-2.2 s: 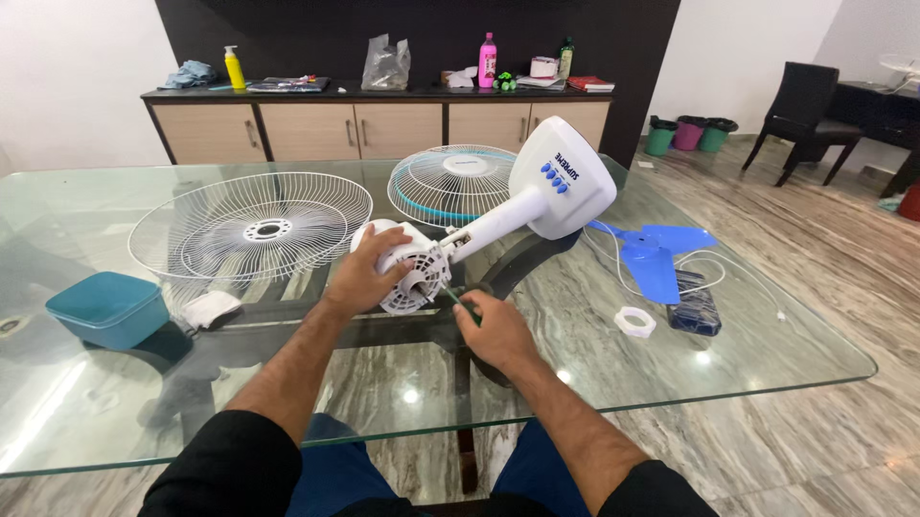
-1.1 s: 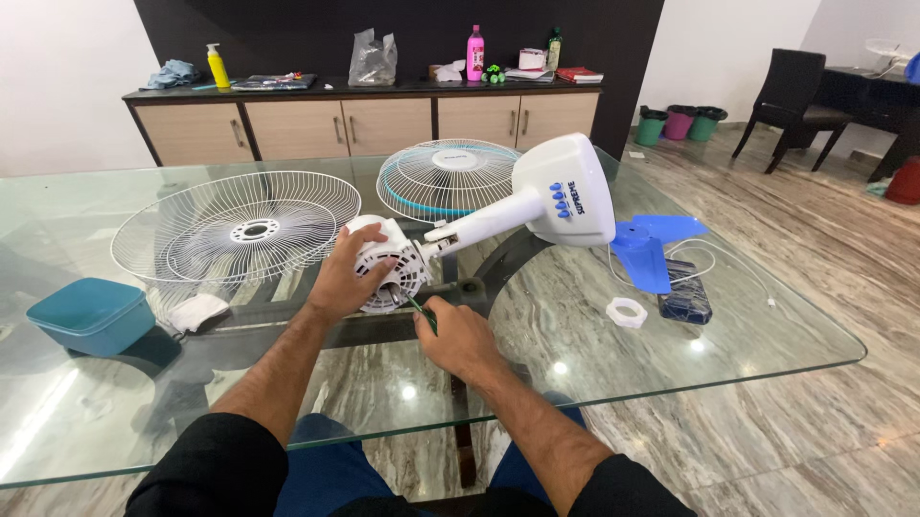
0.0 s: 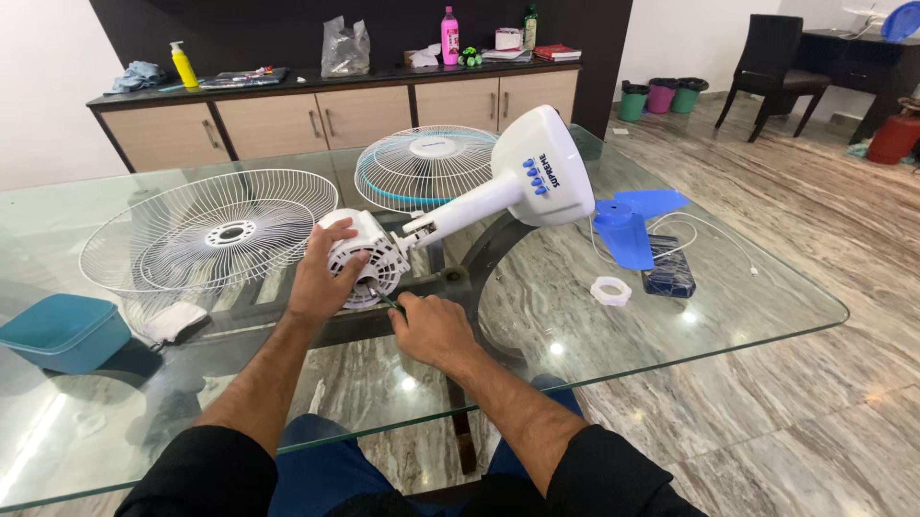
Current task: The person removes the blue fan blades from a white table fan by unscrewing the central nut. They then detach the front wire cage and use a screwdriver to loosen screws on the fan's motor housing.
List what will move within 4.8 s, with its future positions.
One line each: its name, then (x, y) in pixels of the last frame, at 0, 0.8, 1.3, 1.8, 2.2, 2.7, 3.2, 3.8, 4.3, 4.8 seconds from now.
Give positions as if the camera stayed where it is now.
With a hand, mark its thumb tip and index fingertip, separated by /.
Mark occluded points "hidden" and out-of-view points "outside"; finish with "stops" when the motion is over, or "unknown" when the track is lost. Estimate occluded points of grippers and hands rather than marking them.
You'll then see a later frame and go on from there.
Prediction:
white table fan body: (467, 210) (445, 203) (444, 198) (445, 202) (444, 203) (447, 199) (458, 201) (449, 195) stops
green-handled screwdriver: (392, 303) (393, 301) (399, 296) (396, 296) (395, 296) (394, 295) (425, 295) (422, 285) (415, 283) (413, 282)
left hand: (365, 257)/(351, 237) (368, 257)/(357, 232) (372, 256)/(361, 233) (372, 256)/(361, 233) (373, 258)/(362, 233) (379, 258)/(366, 234) (382, 295)/(375, 228) (385, 272)/(354, 222) (384, 246)/(349, 224) (390, 249)/(355, 228)
right hand: (392, 316)/(406, 322) (392, 308)/(406, 306) (403, 306)/(409, 302) (403, 309)/(402, 297) (401, 305)/(404, 299) (398, 313)/(395, 301) (425, 304)/(427, 293) (419, 290)/(419, 276) (408, 290)/(406, 273) (409, 288)/(407, 274)

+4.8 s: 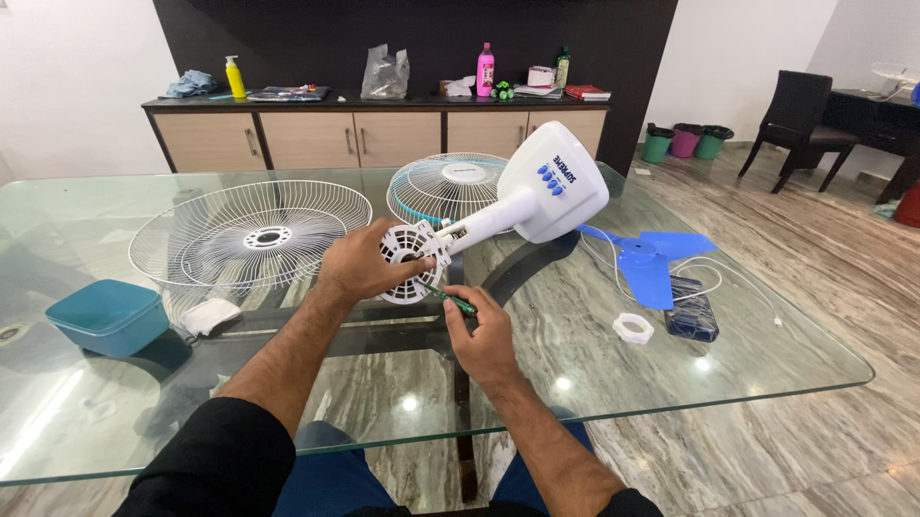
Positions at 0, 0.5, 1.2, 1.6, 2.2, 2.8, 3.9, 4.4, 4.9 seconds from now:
green-handled screwdriver: (451, 299) (456, 304) (459, 316) (467, 321) (452, 326) stops
left hand: (432, 265)/(398, 242) (440, 279)/(406, 235) (439, 295)/(415, 246) (441, 297)/(412, 245) (440, 292)/(409, 253) (436, 296)/(413, 248) (443, 303)/(420, 249) (447, 303)/(427, 252) (448, 305)/(426, 255)
right hand: (448, 304)/(447, 291) (450, 308)/(449, 297) (448, 315)/(461, 320) (454, 314)/(463, 319) (446, 327)/(452, 316) (453, 330)/(444, 315) (449, 321)/(449, 337) (450, 323)/(457, 338) (455, 333)/(463, 330)

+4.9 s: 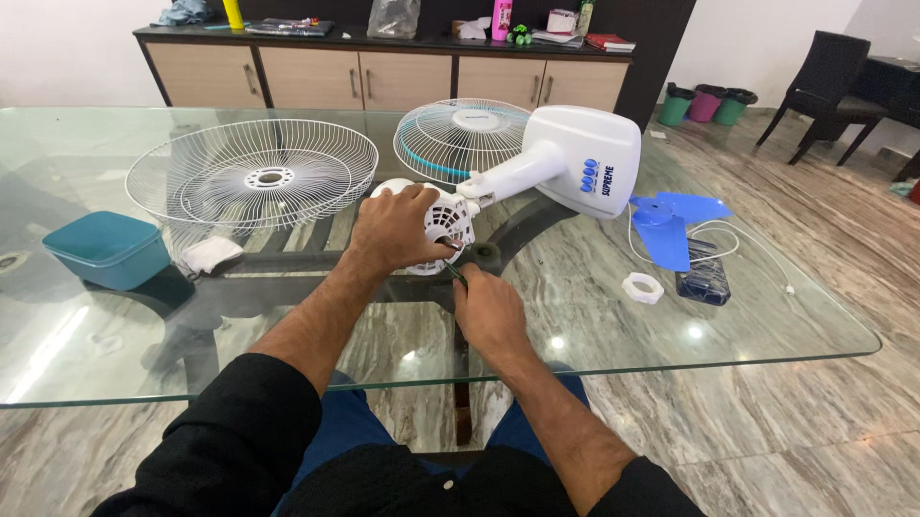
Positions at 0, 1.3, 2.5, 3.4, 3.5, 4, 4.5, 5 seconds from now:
green-handled screwdriver: (459, 276) (453, 264) (456, 271) (457, 262) (455, 269) (457, 262) (467, 270) (490, 261)
right hand: (458, 283)/(465, 282) (456, 277)/(455, 280) (452, 275)/(445, 286) (452, 275)/(454, 277) (453, 271)/(449, 285) (452, 297)/(458, 283) (460, 274)/(462, 263) (483, 260)/(483, 253)

